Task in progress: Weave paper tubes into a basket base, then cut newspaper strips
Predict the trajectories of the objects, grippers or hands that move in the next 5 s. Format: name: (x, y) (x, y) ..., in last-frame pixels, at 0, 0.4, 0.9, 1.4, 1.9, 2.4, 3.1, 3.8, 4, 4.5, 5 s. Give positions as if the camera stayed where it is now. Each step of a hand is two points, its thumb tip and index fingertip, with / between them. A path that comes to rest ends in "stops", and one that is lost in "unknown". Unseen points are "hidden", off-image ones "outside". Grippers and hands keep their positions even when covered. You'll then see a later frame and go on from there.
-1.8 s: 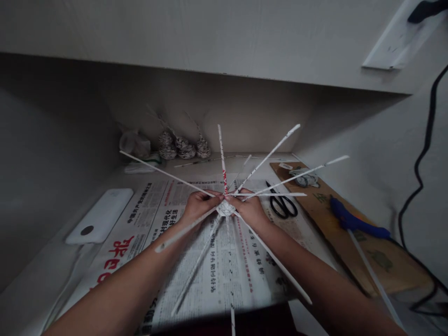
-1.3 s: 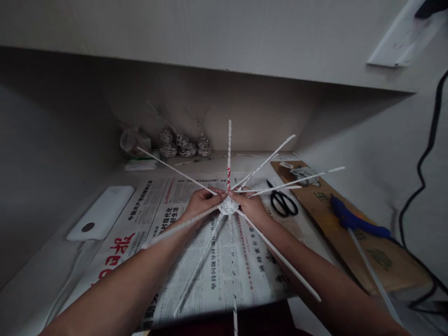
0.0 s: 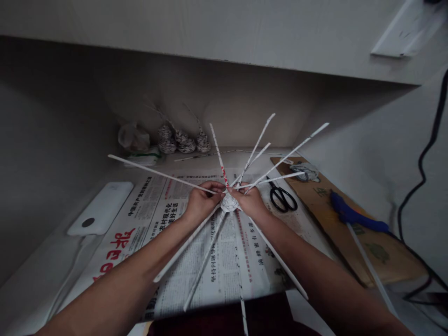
woven newspaper-tube basket base with spokes: (229, 202) (229, 201) (230, 203) (227, 207) (228, 207) (228, 207) (227, 208) (226, 204) (224, 204) (220, 194) (223, 194)
left hand: (226, 194)/(225, 188) (227, 194)/(224, 191) (226, 194)/(223, 197) (224, 193)/(221, 190) (229, 193)/(218, 192) (231, 196)/(220, 193) (230, 201)/(218, 195) (228, 196)/(218, 195) (228, 197)/(219, 193) (218, 186)/(212, 186) (219, 187)/(215, 186)
right hand: (227, 188)/(230, 191) (227, 187)/(231, 191) (226, 187)/(230, 193) (224, 194)/(227, 195) (224, 192)/(227, 192) (225, 192)/(227, 194) (222, 192)/(226, 194) (226, 188)/(230, 189) (224, 190)/(224, 187) (234, 176)/(225, 190) (223, 188)/(229, 194)

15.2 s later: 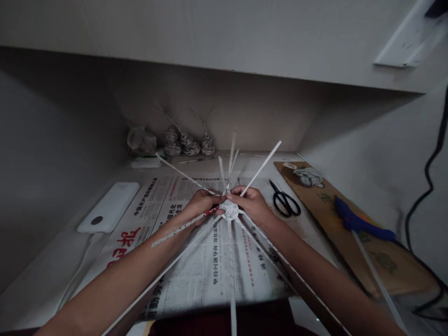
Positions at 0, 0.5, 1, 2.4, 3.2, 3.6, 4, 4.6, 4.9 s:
woven newspaper-tube basket base with spokes: (230, 209) (226, 198) (226, 192) (232, 204) (232, 205) (233, 203) stops
left hand: (232, 200)/(225, 198) (224, 197)/(220, 193) (223, 187)/(219, 186) (233, 198)/(225, 193) (227, 194)/(226, 192) (230, 195)/(227, 192) (230, 193)/(224, 190) (234, 198)/(224, 190) (233, 199)/(225, 191)
right hand: (227, 197)/(230, 195) (242, 177)/(234, 185) (223, 198)/(224, 190) (230, 189)/(232, 192) (229, 193)/(232, 194) (231, 190)/(232, 193) (234, 189)/(235, 192) stops

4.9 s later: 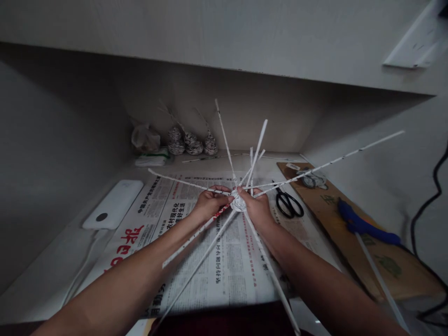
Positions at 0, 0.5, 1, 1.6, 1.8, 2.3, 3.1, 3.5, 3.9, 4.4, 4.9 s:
woven newspaper-tube basket base with spokes: (238, 202) (235, 207) (235, 209) (234, 207) (233, 202) (233, 204) (226, 206) (228, 202) (231, 205) stops
right hand: (237, 187)/(238, 190) (231, 192)/(234, 195) (230, 197)/(230, 197) (231, 197)/(233, 197) (241, 186)/(240, 186) (232, 191)/(234, 192) (226, 202)/(223, 195) (229, 196)/(231, 189) (233, 188)/(233, 195) (237, 188)/(239, 193) (237, 190)/(238, 194)

